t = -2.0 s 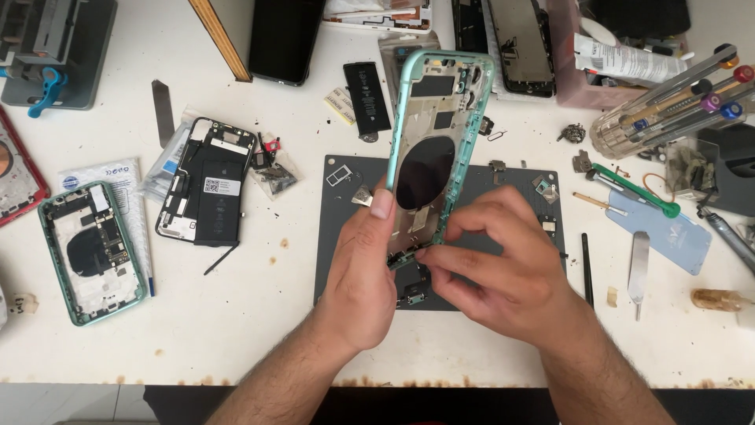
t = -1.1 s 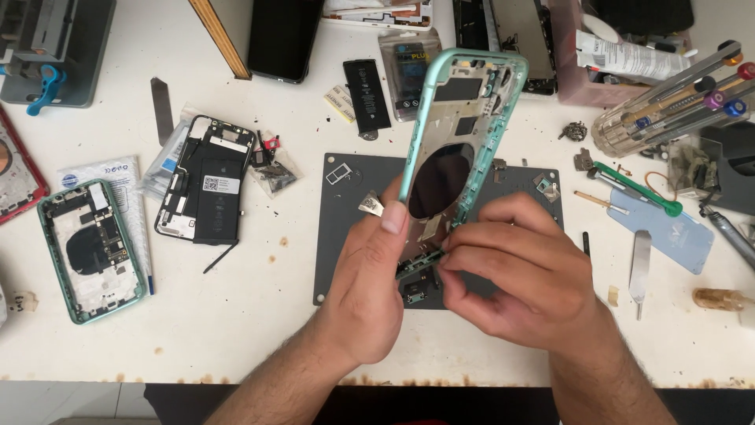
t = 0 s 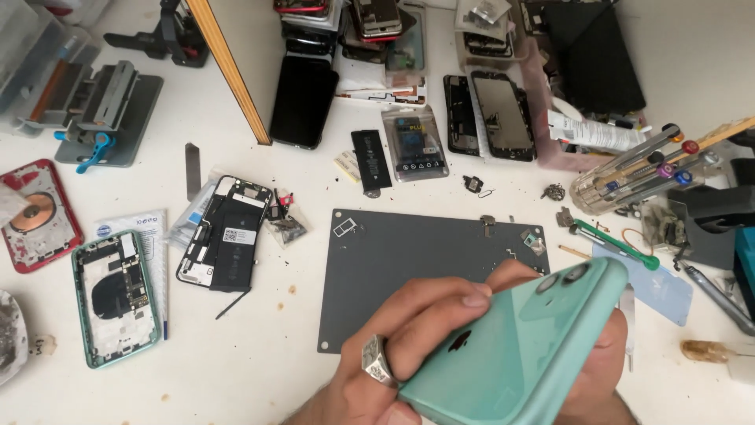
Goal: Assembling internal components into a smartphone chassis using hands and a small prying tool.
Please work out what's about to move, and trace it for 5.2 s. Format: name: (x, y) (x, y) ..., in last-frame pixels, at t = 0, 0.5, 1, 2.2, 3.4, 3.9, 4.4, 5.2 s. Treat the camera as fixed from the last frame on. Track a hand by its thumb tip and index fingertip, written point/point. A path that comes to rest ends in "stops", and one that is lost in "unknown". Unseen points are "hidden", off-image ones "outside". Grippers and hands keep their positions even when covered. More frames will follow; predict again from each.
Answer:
mint green empty phone chassis: (519, 352) (465, 361) (482, 395) (375, 212) stops
thin black prying tool: (569, 303) (569, 303) (569, 303) (569, 303) (569, 303) (574, 327) (465, 305) (650, 287)
charging port flex cable: (411, 336) (411, 336) (411, 336) (411, 336) (411, 336) (411, 336) (411, 336) (590, 297)
left hand: (441, 390)/(480, 299) (418, 388)/(444, 296) (421, 411)/(450, 321) (334, 229)/(391, 203) (337, 224)/(398, 211) (348, 226)/(392, 208) (334, 227)/(399, 212) (344, 234)/(390, 207)
right hand: (518, 336)/(511, 309) (491, 331)/(500, 343) (482, 325)/(459, 320) (452, 276)/(440, 269) (449, 274)/(443, 271) (578, 323)/(573, 333) (455, 316)/(445, 290) (624, 286)/(615, 297)

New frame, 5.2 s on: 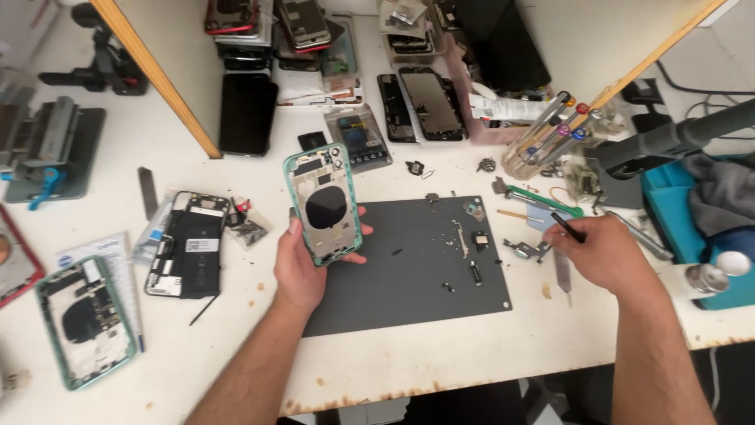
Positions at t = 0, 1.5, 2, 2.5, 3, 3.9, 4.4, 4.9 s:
thin black prying tool: (570, 230) (733, 148) hidden hidden hidden hidden hidden (576, 126)
left hand: (298, 221)/(340, 195) (313, 223)/(353, 206) (308, 224)/(342, 200) (310, 222)/(347, 202) (312, 223)/(346, 203) (312, 222)/(347, 203) stops
right hand: (552, 234)/(548, 246) (630, 155)/(623, 149) unknown

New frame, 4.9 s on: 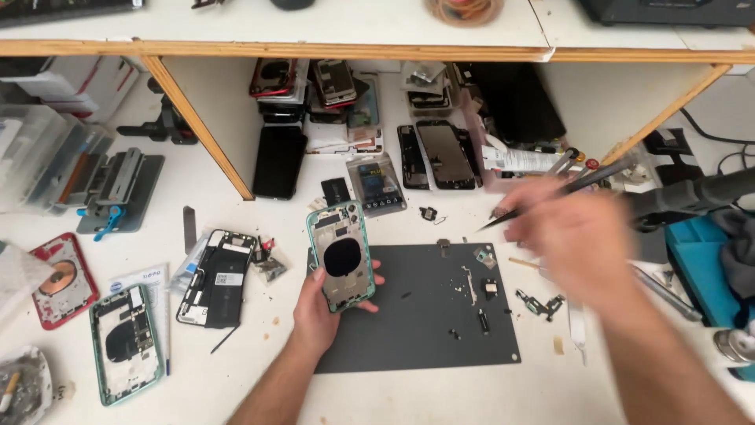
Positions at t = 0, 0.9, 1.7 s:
mint green empty phone chassis: (341, 256) (352, 261) (352, 270)
thin black prying tool: (560, 192) (450, 264) (466, 324)
left hand: (323, 269)/(360, 252) (371, 295)/(372, 262) (376, 298)/(377, 258)
right hand: (546, 198)/(515, 224) (423, 283)/(419, 273) (420, 313)/(444, 315)

